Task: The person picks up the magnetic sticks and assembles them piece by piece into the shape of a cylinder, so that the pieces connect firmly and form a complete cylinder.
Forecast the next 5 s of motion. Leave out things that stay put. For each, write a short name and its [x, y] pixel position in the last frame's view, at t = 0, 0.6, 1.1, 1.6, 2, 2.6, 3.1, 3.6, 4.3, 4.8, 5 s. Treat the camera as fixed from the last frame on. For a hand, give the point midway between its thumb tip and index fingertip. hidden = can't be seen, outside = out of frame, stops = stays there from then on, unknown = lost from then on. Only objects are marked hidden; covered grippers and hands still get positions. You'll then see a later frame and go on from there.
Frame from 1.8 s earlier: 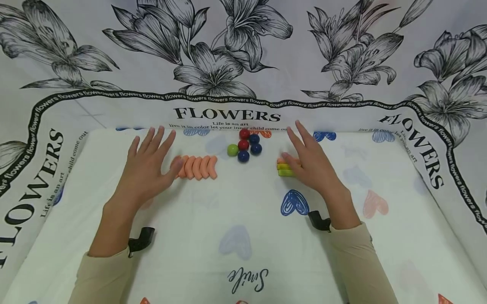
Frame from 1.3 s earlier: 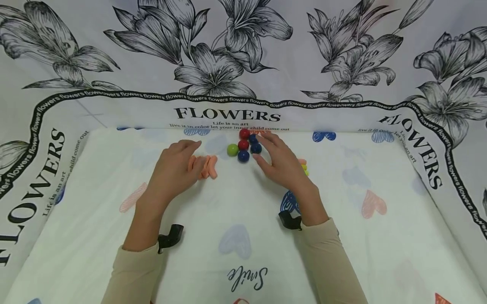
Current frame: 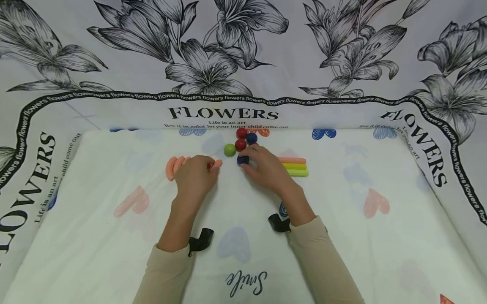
blue magnetic ball: [243, 160] [242, 164] [238, 164] [236, 165] [234, 165] stops
curved peach magnetic stick: [216, 166] [222, 172] [223, 173] [223, 176] [224, 179] [224, 182] stops
left hand: [211, 165] [218, 176] [222, 173] [221, 172] [222, 174] [221, 177] stops
right hand: [235, 163] [233, 167] [231, 166] [228, 166] [227, 165] [227, 166] [223, 155] [216, 148] [219, 150] [216, 150] [220, 160]

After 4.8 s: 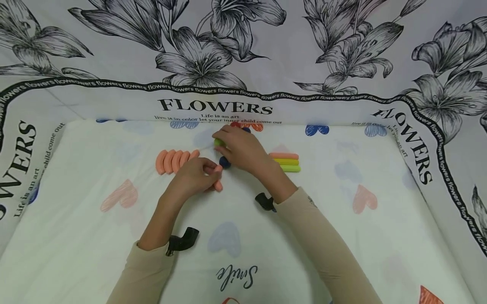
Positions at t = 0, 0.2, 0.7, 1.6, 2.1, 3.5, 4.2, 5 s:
blue magnetic ball: [224, 162] [225, 162] [226, 161] [227, 161] [228, 163] [225, 166] [222, 170] [222, 175]
green magnetic ball: [218, 142] [223, 154] [233, 182] [234, 192] [234, 194] [245, 190] [247, 191] [252, 189]
curved peach magnetic stick: [217, 178] [217, 179] [218, 178] [222, 179] [222, 181] [228, 185] [228, 187] [232, 190]
left hand: [215, 172] [215, 173] [214, 172] [217, 172] [217, 172] [190, 154] stops
right hand: [209, 144] [212, 156] [223, 185] [225, 195] [224, 197] [237, 192] [238, 195] [243, 192]

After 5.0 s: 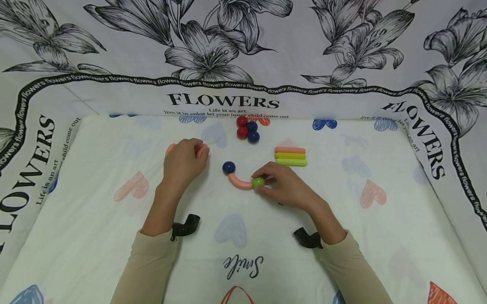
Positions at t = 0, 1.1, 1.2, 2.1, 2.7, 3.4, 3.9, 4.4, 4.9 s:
blue magnetic ball: [229, 168] [229, 172] [229, 173] [229, 175] [228, 174] [228, 175] [227, 176] [228, 178] [227, 180]
curved peach magnetic stick: [202, 150] [215, 154] [216, 155] [220, 158] [220, 155] [224, 155] [226, 159] stops
left hand: [198, 148] [211, 153] [212, 153] [219, 156] [218, 155] [221, 148] [223, 152] [224, 154] [226, 157]

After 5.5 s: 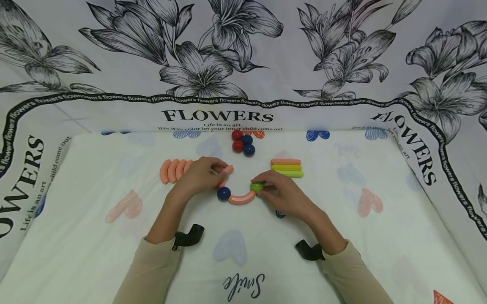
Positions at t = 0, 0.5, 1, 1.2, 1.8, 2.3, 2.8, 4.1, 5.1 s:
blue magnetic ball: [249, 150] [249, 150] [249, 150] [249, 150] [249, 150] [249, 150] [250, 158] [239, 167] [237, 169]
right hand: [250, 190] [249, 186] [244, 162] [243, 155] [239, 153] [240, 154] [240, 160] [231, 169] [245, 172]

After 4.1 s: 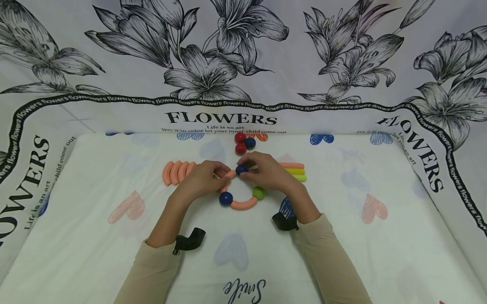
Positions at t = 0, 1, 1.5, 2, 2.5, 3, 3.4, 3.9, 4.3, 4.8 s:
blue magnetic ball: [225, 198] [226, 201] [227, 201] [226, 204] [237, 210] [238, 215] [238, 214] [238, 214] [246, 208] [256, 202]
green magnetic ball: [259, 193] [259, 193] [260, 191] [258, 191] [258, 186] [258, 187] [257, 186] [257, 187] [255, 178] [250, 171]
blue magnetic ball: [242, 170] [240, 171] [240, 172] [236, 173] [232, 178] [228, 183] [228, 182] [228, 182] [226, 181] [227, 186]
curved peach magnetic stick: [244, 205] [245, 206] [246, 206] [246, 206] [253, 206] [254, 208] [256, 201] [258, 192] [259, 186] [260, 182]
curved peach magnetic stick: [226, 180] [226, 181] [225, 181] [223, 184] [225, 196] [225, 203] [224, 202] [225, 203] [229, 201] [235, 202]
left hand: [224, 177] [225, 178] [224, 178] [220, 181] [221, 191] [219, 195] [217, 187] [224, 181] [222, 180] [220, 183]
right hand: [234, 172] [248, 175] [252, 189] [250, 191] [254, 182] [250, 208] [228, 214] [227, 217] [236, 211] [244, 203]

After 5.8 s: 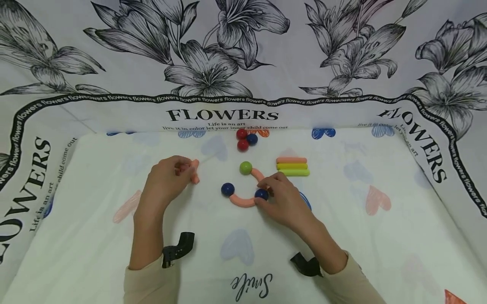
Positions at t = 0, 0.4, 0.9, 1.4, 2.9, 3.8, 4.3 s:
blue magnetic ball: [261, 195] [261, 195] [261, 195] [261, 194] [259, 186] stops
green magnetic ball: [246, 168] [246, 168] [246, 169] [244, 168] [232, 169] stops
curved peach magnetic stick: [259, 177] [260, 177] [259, 176] [258, 176] [249, 172] stops
curved peach magnetic stick: [194, 171] [195, 172] [196, 169] [199, 168] [214, 180] [218, 179] [221, 177]
left hand: [187, 165] [191, 166] [192, 167] [193, 171] [212, 175] [217, 173] [219, 172]

